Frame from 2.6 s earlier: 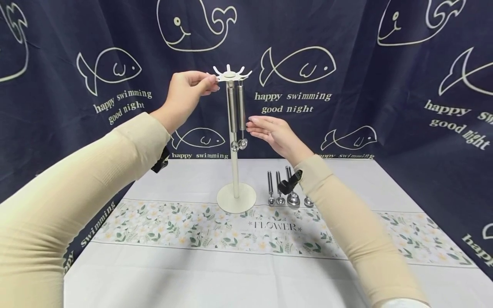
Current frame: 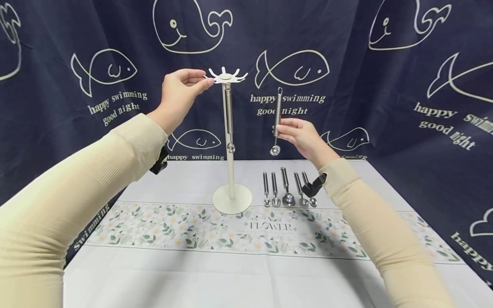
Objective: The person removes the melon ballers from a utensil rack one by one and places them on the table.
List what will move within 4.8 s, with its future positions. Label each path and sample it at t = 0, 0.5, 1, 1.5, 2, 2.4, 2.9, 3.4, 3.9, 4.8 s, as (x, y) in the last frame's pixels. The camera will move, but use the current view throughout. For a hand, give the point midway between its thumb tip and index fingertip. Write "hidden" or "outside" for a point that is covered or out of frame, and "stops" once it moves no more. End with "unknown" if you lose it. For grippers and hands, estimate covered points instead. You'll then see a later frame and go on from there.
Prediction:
steel melon baller: (277, 121) (293, 132) (306, 146) (316, 159) (320, 167) (323, 177) (320, 185) (319, 188) stops
right hand: (282, 125) (299, 135) (313, 148) (322, 161) (326, 168) (327, 178) (325, 185) stops

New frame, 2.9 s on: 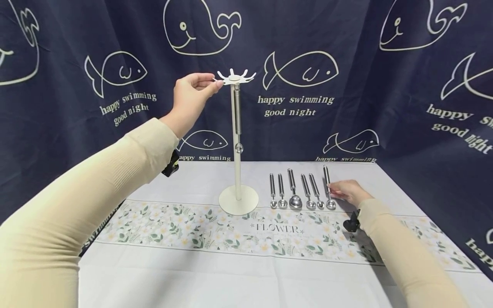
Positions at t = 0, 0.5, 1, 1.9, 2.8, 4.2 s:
right hand: (333, 187) (332, 190) (331, 190) (333, 190) (342, 186) (307, 145)

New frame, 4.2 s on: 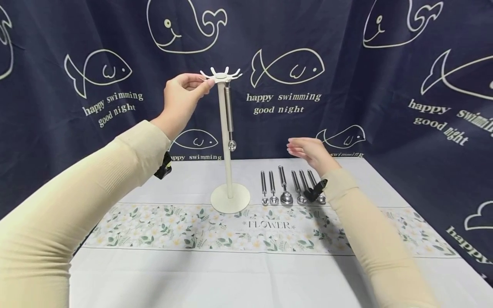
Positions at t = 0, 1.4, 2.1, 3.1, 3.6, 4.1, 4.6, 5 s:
steel melon baller: (230, 117) (230, 117) (229, 115) (250, 109) (269, 115) (281, 120) (296, 127) (310, 138)
right hand: (295, 142) (240, 113) (233, 108) (254, 102) (274, 108) (286, 113) (301, 121) (315, 132)

